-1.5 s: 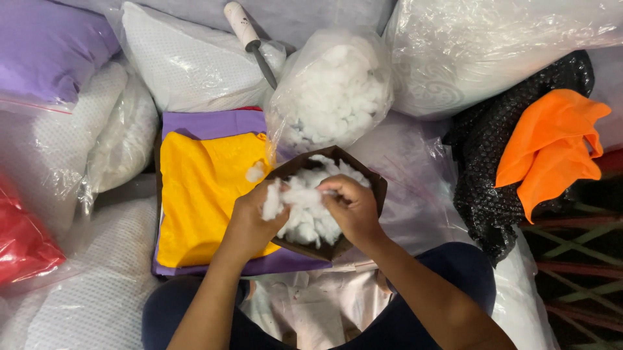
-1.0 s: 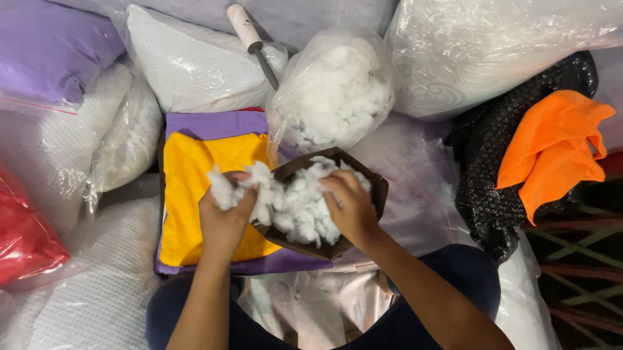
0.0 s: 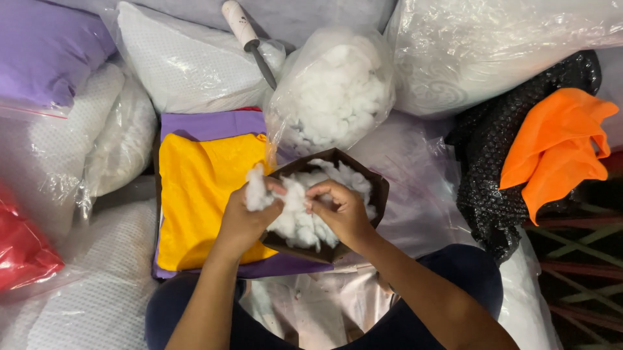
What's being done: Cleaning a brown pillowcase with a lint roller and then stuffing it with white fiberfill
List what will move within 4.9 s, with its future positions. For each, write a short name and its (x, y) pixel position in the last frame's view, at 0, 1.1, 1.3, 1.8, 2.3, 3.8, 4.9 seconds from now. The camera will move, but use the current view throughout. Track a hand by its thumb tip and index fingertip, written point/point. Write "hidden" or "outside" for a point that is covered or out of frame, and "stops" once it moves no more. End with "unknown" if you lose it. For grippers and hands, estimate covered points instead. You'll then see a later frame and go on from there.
clump of white fiberfill: (273, 192) (234, 189) (233, 190) (244, 188) (279, 191) hidden hidden
left hand: (281, 203)/(282, 191) (247, 189)/(243, 180) (247, 189)/(242, 180) (260, 188)/(253, 179) (303, 206)/(302, 192) (324, 228)/(357, 208) (306, 221)/(329, 189)
right hand: (307, 204)/(311, 190) (284, 218)/(273, 207) (290, 222)/(273, 217) (292, 213)/(279, 201) (340, 189)/(338, 185) (397, 171)/(397, 159) (353, 192)/(358, 173)

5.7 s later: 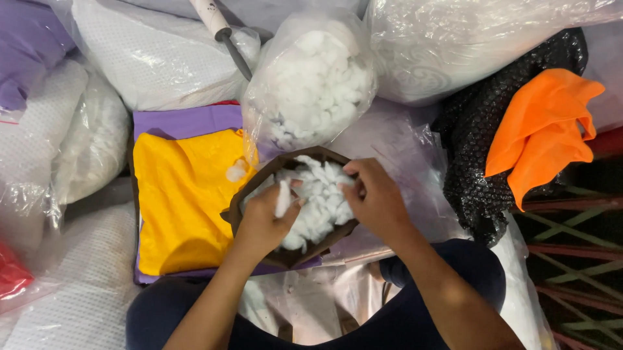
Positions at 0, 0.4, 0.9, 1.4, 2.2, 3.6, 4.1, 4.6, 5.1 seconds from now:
brown pillowcase: (296, 206) (296, 206) (296, 206) (296, 206) (296, 206) (300, 207) (300, 207) (305, 205) (308, 212)
small clump of white fiberfill: (284, 198) (300, 202) (255, 182) (298, 204) hidden hidden hidden hidden hidden
left hand: (302, 205)/(300, 189) (303, 208)/(301, 198) (281, 195)/(257, 170) (291, 210)/(304, 192) (326, 218)/(329, 187) (210, 199)/(221, 200) (210, 193)/(216, 197) (272, 212)/(272, 204) (250, 210)/(248, 191)
right hand: (340, 189)/(346, 171) (319, 207)/(313, 191) (325, 191)/(326, 169) (321, 193)/(312, 191) (341, 192)/(338, 185) (387, 160)/(384, 156) (391, 160)/(387, 156) (376, 166)/(377, 164) (278, 224)/(259, 211)

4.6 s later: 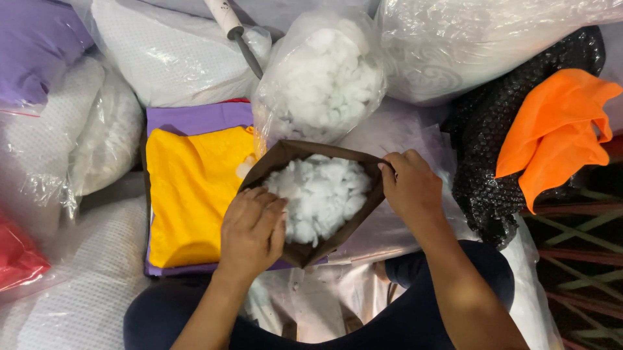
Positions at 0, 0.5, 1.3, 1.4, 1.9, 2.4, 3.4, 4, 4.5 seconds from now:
brown pillowcase: (313, 201) (318, 208) (314, 210) (314, 211) (316, 210) (313, 216) (318, 215) (314, 210) (311, 212)
left hand: (282, 206)/(281, 198) (258, 204)/(258, 185) (234, 205)/(244, 189) (232, 203)/(242, 186) (240, 199)/(246, 181) (256, 197)/(258, 186) (301, 201)/(309, 199) (288, 223)/(288, 205) (264, 199)/(260, 174)
right hand: (386, 165)/(386, 163) (285, 219)/(268, 205) (261, 218)/(259, 214) (266, 222)/(265, 217) (277, 212)/(272, 211) (318, 89)/(336, 55) (325, 201)/(323, 197) (319, 223)/(319, 215) (383, 181)/(368, 175)

